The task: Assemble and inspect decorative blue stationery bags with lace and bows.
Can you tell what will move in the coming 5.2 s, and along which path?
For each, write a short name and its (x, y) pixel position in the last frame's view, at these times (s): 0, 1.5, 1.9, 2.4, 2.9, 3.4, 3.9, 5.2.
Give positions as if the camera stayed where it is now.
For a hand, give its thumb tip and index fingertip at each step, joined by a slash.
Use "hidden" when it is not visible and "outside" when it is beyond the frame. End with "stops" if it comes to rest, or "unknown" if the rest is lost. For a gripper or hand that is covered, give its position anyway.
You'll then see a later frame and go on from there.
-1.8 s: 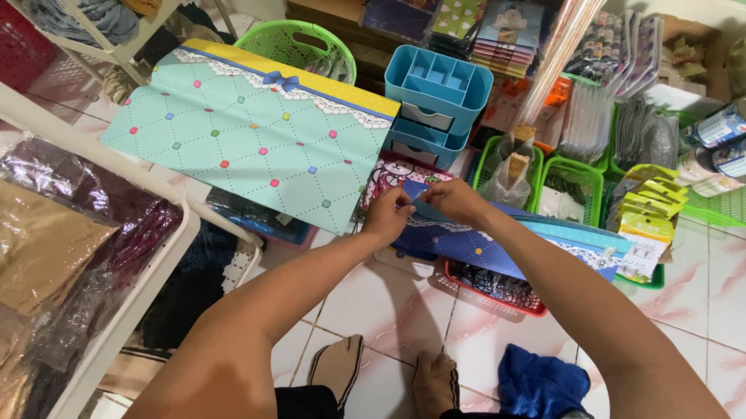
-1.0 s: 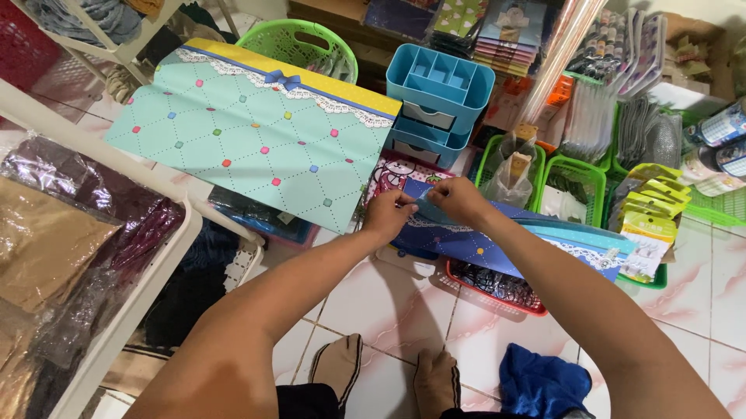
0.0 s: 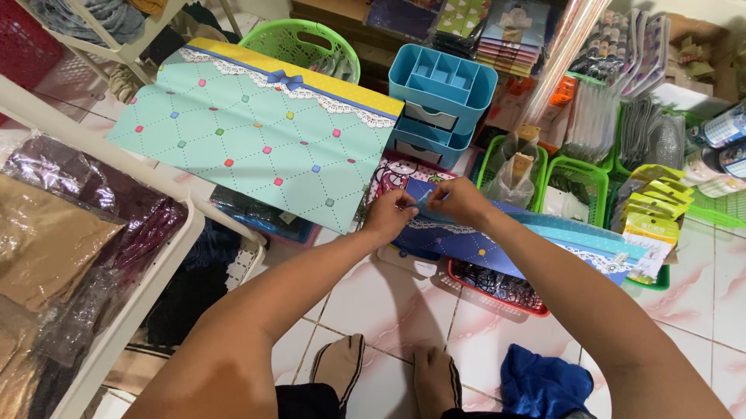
blue bag stack with lace and bow print: (513, 240) (512, 242) (511, 241) (510, 239) (506, 236) (510, 225) (519, 156) (306, 113)
left hand: (415, 211)/(412, 204) (413, 216)/(407, 206) (413, 220)/(407, 211) (419, 209)/(408, 199) (415, 225)/(386, 206) (430, 204)/(427, 187) (449, 132)/(427, 118) (295, 78)/(323, 105)
right hand: (429, 207)/(432, 203) (431, 208)/(430, 205) (433, 195)/(437, 183) (429, 202)/(435, 192) (455, 219)/(459, 191) (488, 216)/(503, 158) (547, 169)/(550, 148) (362, 142)/(350, 109)

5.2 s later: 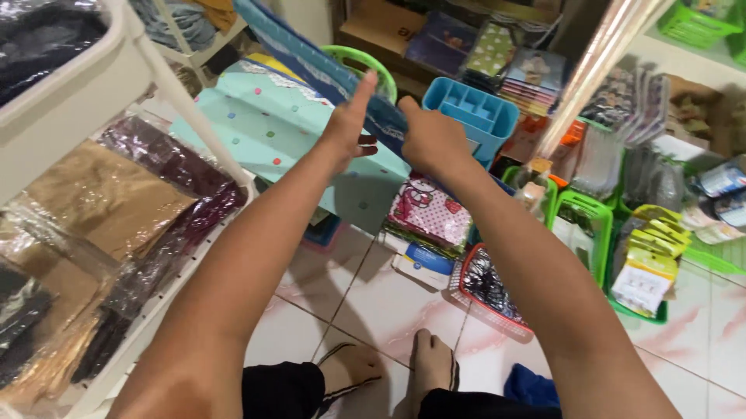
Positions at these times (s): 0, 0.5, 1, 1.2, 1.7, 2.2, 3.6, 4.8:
blue bag stack with lace and bow print: (367, 107) (355, 120) (357, 125) (355, 119) (353, 120) (350, 96) (422, 103) (500, 131)
left hand: (367, 77)/(378, 104) (341, 100)/(345, 107) (343, 105)/(342, 104) (349, 106)/(341, 104) (342, 109)/(340, 103) (339, 119)/(331, 117) (355, 65)/(346, 22) (464, 217)/(445, 229)
right hand: (410, 137)/(404, 108) (365, 136)/(368, 113) (386, 132)/(382, 125) (385, 133)/(380, 125) (392, 136)/(385, 126) (437, 89)/(450, 71) (477, 155)/(472, 152) (579, 97)/(589, 84)

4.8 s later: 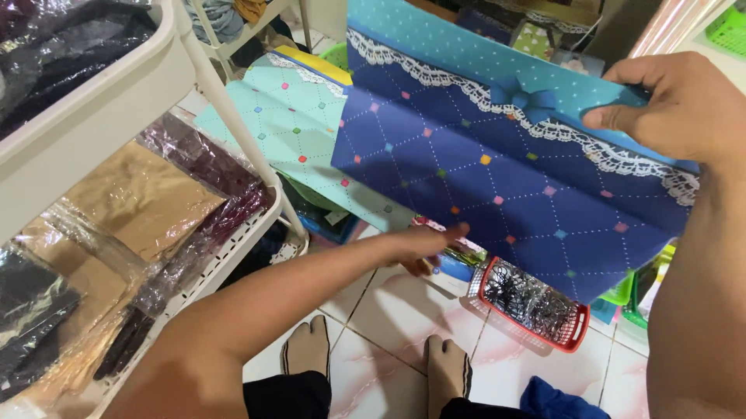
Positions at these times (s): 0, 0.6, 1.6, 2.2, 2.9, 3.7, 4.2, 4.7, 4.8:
blue bag stack with lace and bow print: (507, 151) (500, 117) (350, 141) (339, 135) (347, 148) (342, 138) stops
left hand: (468, 235)/(447, 244) (434, 180)/(416, 182) (335, 181)/(297, 162) (332, 189)/(308, 170) (341, 196)/(316, 172) (407, 226)/(381, 180) (415, 240)/(420, 232) (414, 241)/(416, 235) (413, 242)/(416, 236)
right hand: (591, 122)/(601, 108) (581, 83)/(590, 65) (391, 102)/(402, 89) (424, 93)/(421, 79) (437, 164)/(476, 158) (430, 166)/(453, 166) (441, 159)/(435, 160) (445, 146)/(451, 145) (446, 143)/(440, 142)

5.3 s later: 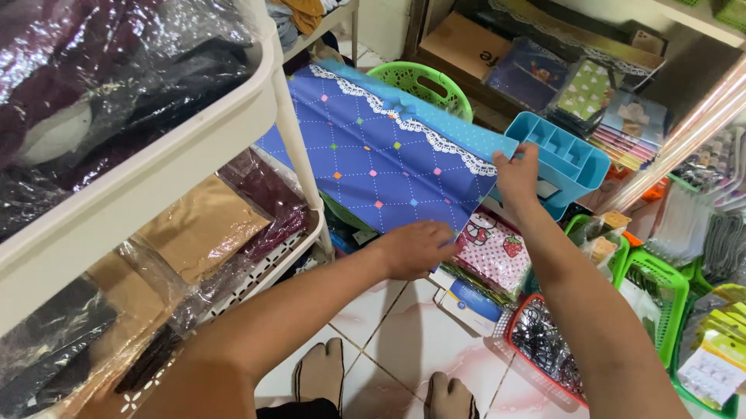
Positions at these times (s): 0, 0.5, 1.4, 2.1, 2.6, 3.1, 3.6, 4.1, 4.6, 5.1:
blue bag stack with lace and bow print: (379, 151) (361, 150) (360, 137) stops
left hand: (433, 268)/(454, 251) (466, 161)/(456, 168) (450, 154)/(456, 157) stops
right hand: (497, 154)/(512, 147) (476, 170)/(485, 159) (462, 170)/(466, 162) (475, 157)/(471, 160) (465, 162)/(467, 161) (487, 156)/(489, 140) (479, 155)/(479, 144) (469, 163)/(468, 159) stops

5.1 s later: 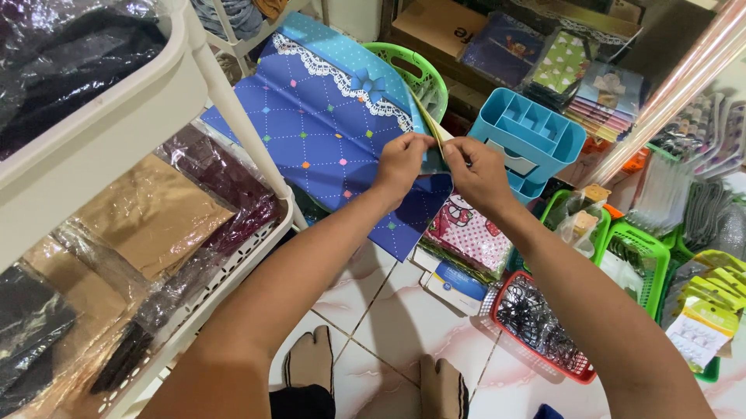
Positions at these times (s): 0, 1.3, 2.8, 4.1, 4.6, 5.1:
left hand: (424, 140)/(435, 145) (431, 141)/(433, 146) (425, 142)/(427, 144) (426, 144)/(422, 135) (426, 146)/(416, 124) (424, 145)/(428, 137)
right hand: (448, 148)/(445, 149) (438, 160)/(441, 150) (457, 151)/(455, 149) (460, 144)/(457, 146) (452, 147)/(454, 149) (458, 148)/(467, 140)

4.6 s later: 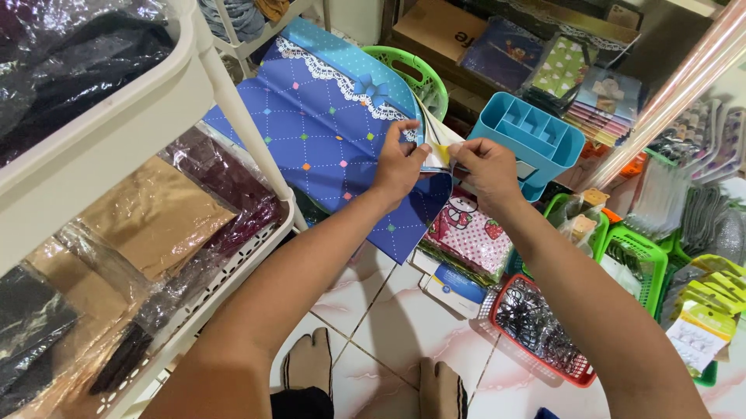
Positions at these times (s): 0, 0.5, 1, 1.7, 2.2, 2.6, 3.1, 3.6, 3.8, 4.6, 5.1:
left hand: (429, 147)/(419, 125) (427, 146)/(431, 138) (425, 148)/(427, 136) (423, 149)/(430, 137) (423, 148)/(425, 131) (426, 142)/(418, 135) (425, 142)/(419, 137) (416, 145)/(426, 143) (431, 136)/(424, 146) stops
right hand: (454, 148)/(456, 150) (460, 149)/(469, 141) (446, 149)/(449, 149) (459, 143)/(458, 152) (443, 159)/(452, 145) (455, 151)/(452, 146) (440, 160)/(443, 151) (449, 150)/(453, 152) (447, 151)/(449, 154) (434, 167)/(438, 152) (447, 156)/(445, 159)

